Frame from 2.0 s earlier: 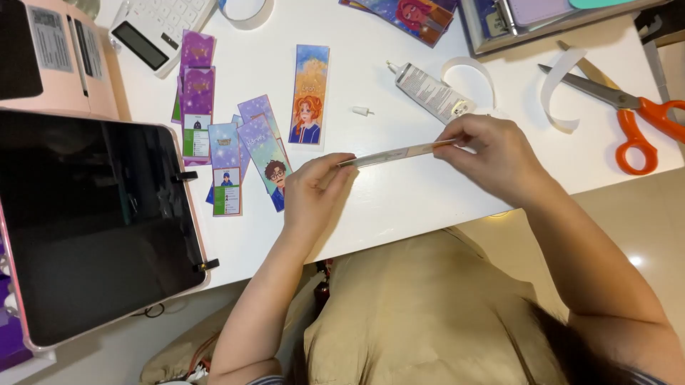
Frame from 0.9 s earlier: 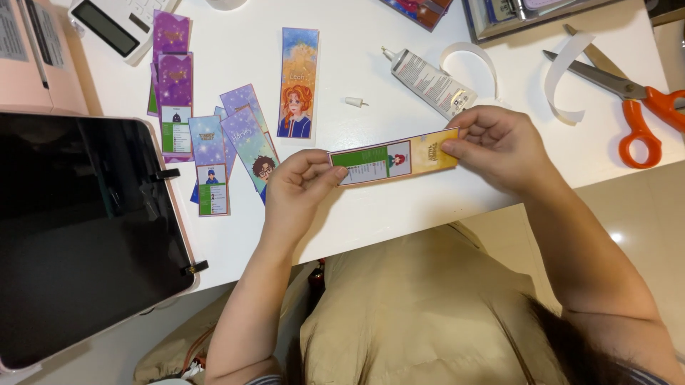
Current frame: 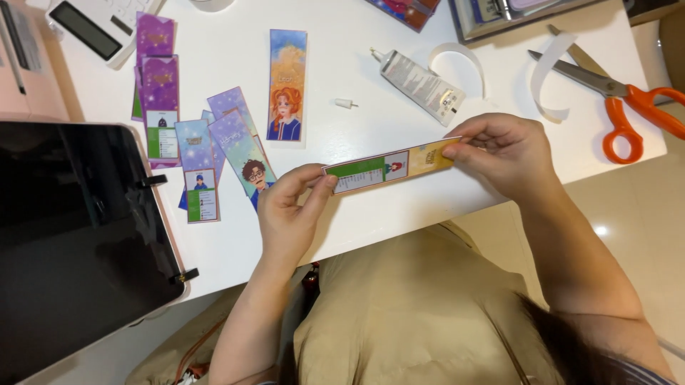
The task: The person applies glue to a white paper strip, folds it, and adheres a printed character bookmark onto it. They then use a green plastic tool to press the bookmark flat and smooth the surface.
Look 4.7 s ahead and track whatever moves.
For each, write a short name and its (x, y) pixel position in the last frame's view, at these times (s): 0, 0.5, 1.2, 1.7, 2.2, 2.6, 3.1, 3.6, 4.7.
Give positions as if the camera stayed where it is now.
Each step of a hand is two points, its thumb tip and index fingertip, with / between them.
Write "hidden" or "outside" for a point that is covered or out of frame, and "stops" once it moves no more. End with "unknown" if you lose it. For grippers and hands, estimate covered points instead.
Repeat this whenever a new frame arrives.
blue and orange Leah portrait bookmark: (286, 86) (286, 86) (286, 86) (286, 86) (286, 86) (286, 86) (286, 86) (286, 86) (283, 68)
green plastic scraper: hidden hidden hidden hidden hidden (481, 96) (374, 161) (463, 138) (507, 109)
left hand: (330, 180)/(328, 170) (329, 180)/(330, 172) (323, 188)/(323, 192) (335, 197)/(339, 178) (401, 221)/(386, 174) (366, 223)/(348, 188) (360, 217)/(347, 188) (365, 214)/(352, 187) (275, 104)/(268, 71)
right hand: (447, 152)/(452, 137) (448, 151)/(453, 139) (454, 151)/(439, 154) (463, 118)/(462, 118) outside (477, 106)/(502, 58) (372, 181)/(369, 146) (457, 160)/(456, 123) (394, 182)/(376, 145)

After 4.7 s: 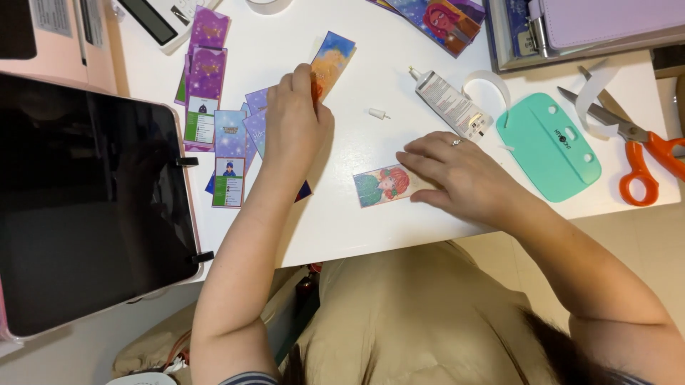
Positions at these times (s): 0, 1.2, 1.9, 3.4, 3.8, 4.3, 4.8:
yellow bookmark with red-haired girl in green: (405, 181) (347, 39) (347, 39) hidden hidden hidden hidden
blue and orange Leah portrait bookmark: (324, 75) (380, 196) (378, 190) (382, 188) (383, 192) stops
B-7000 glue tube: (452, 105) (447, 101) (418, 165) (427, 172) (395, 168) (386, 175) (379, 162)
left hand: (311, 107)/(310, 76) (344, 197)/(362, 180) (420, 255)/(392, 197) (410, 249)/(392, 198) stops
right hand: (414, 195)/(402, 158) (418, 104)/(446, 66) (416, 177)/(407, 144) (423, 186)/(407, 163) (374, 175)/(371, 162) (347, 193)/(340, 178) (336, 183)/(339, 176)

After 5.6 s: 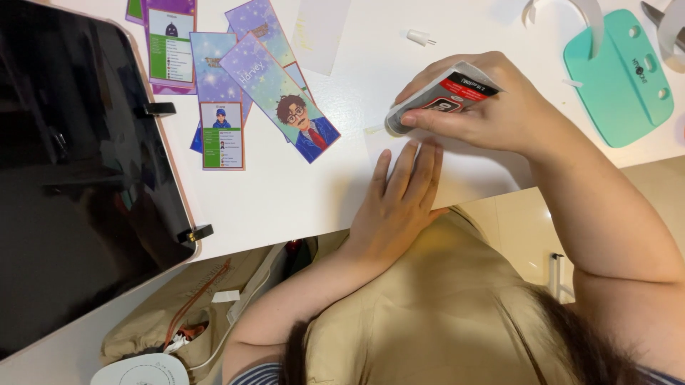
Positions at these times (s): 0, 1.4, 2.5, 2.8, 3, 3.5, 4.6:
blue and orange Leah portrait bookmark: (420, 140) (428, 135) (428, 132) (429, 131) (434, 129) (430, 129) (407, 141)
B-7000 glue tube: (440, 98) (568, 74) (584, 107) (580, 111) (578, 110) (574, 116) (465, 134)
left hand: (447, 208)/(437, 147) (452, 207)/(439, 146) (458, 206)/(440, 146) (457, 214)/(440, 147) (440, 205)/(425, 146) (339, 173)/(373, 150) (316, 191)/(358, 144)
right hand: (404, 121)/(402, 108) (516, 79)/(519, 76) (532, 115)/(528, 115) (529, 120)/(525, 120) (526, 120)/(521, 120) (523, 126)/(520, 119) (426, 152)/(422, 138)

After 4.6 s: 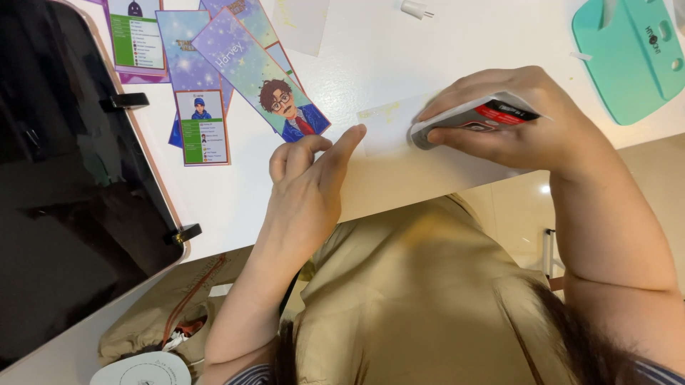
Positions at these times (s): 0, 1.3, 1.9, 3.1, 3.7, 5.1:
blue and orange Leah portrait bookmark: (407, 126) (400, 143) (404, 123) (415, 139) (462, 124) (462, 124)
B-7000 glue tube: (473, 118) (414, 107) (463, 54) (420, 98) (477, 145) (405, 79)
small white glue cap with pin: (413, 9) (413, 9) (413, 9) (413, 9) (413, 9) outside
left hand: (312, 183)/(355, 132) (318, 172)/(350, 130) (319, 169)/(351, 133) (341, 161)/(363, 153) (383, 185)/(390, 144) (425, 108)/(395, 83)
right hand: (430, 139)/(426, 123) (372, 132)/(364, 120) (410, 85)/(401, 61) (383, 122)/(386, 103) (478, 163)/(462, 110) (570, 3)/outside

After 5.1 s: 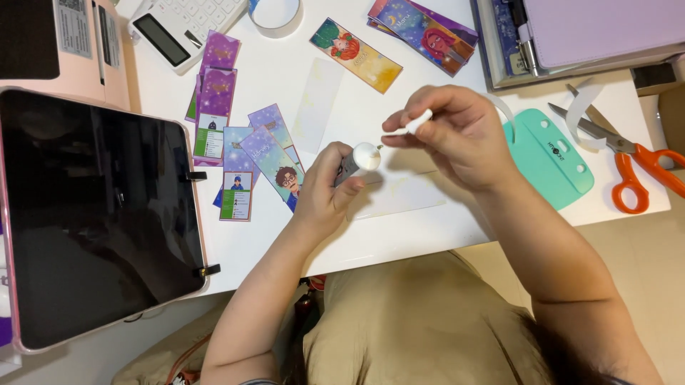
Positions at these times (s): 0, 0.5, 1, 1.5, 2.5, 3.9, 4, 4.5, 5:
B-7000 glue tube: (353, 164) (361, 170) (364, 172) (365, 173) (366, 174) (363, 174) (363, 173) (364, 183) (361, 163)
small white glue cap with pin: (417, 122) (405, 137) (407, 141) (408, 143) (410, 142) (410, 144) (404, 153) (404, 181) (399, 162)
left hand: (357, 179)/(354, 166) (367, 186)/(363, 172) (370, 188)/(366, 173) (374, 188)/(368, 174) (374, 189)/(370, 175) (374, 188)/(367, 172) (377, 189)/(367, 170) (394, 207)/(367, 171) (385, 184)/(351, 152)
right hand: (418, 129)/(411, 119) (401, 142)/(399, 131) (403, 147)/(401, 136) (404, 147)/(402, 137) (408, 145)/(404, 137) (405, 149)/(400, 139) (397, 159)/(390, 149) (403, 176)/(424, 185) (401, 149)/(410, 169)

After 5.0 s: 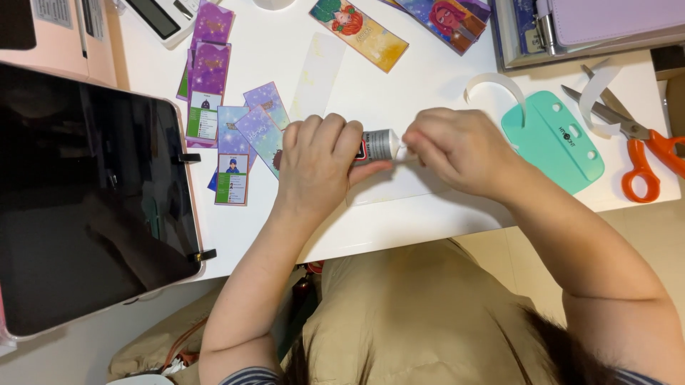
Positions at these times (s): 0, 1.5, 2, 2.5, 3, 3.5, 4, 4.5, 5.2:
blue and orange Leah portrait bookmark: (396, 184) (396, 184) (396, 184) (396, 184) (396, 184) (406, 182) (346, 159) (359, 160) (348, 148)
white-backed strip with printed info panel: (318, 81) (312, 103) (332, 106) (344, 124) (397, 137) (526, 101) (567, 101) (495, 135) (465, 140)
B-7000 glue tube: (364, 148) (256, 73) (270, 69) (267, 78) stops
small white glue cap with pin: (405, 147) (280, 46) (299, 46) (304, 50) stops
left hand: (389, 169)/(354, 135) (271, 87)/(240, 59) (287, 74)/(265, 49) (370, 143)/(339, 79) (401, 157)/(387, 122) (401, 203)/(418, 148) (324, 166)/(361, 129) (371, 152)/(355, 132) (322, 141)/(360, 120)
right hand: (407, 133)/(416, 154) (336, 102)/(320, 93) (347, 99)/(327, 101) (374, 151)/(377, 163) (402, 168)/(417, 108) (493, 143)/(530, 75) (518, 161)/(528, 88) (480, 183)/(452, 125) (443, 188)/(446, 128)

